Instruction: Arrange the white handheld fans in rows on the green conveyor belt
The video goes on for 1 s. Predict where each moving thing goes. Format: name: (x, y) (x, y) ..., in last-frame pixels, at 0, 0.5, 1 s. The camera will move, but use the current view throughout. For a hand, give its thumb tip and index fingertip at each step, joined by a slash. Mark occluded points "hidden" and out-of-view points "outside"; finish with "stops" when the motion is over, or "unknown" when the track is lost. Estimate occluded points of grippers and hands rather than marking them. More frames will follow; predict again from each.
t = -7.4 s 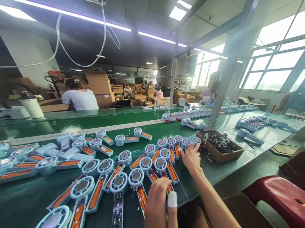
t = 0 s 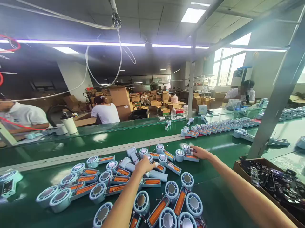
white handheld fan with orange battery: (189, 149) (180, 146) (180, 146)
white handheld fan with orange battery: (184, 156) (187, 157) (182, 149)
white handheld fan: (155, 174) (157, 172) (160, 170)
left hand: (156, 164)/(145, 159) (155, 168)/(154, 155) (153, 172)/(154, 166)
right hand: (193, 154)/(188, 149) (188, 160)/(186, 151) (183, 154)/(183, 148)

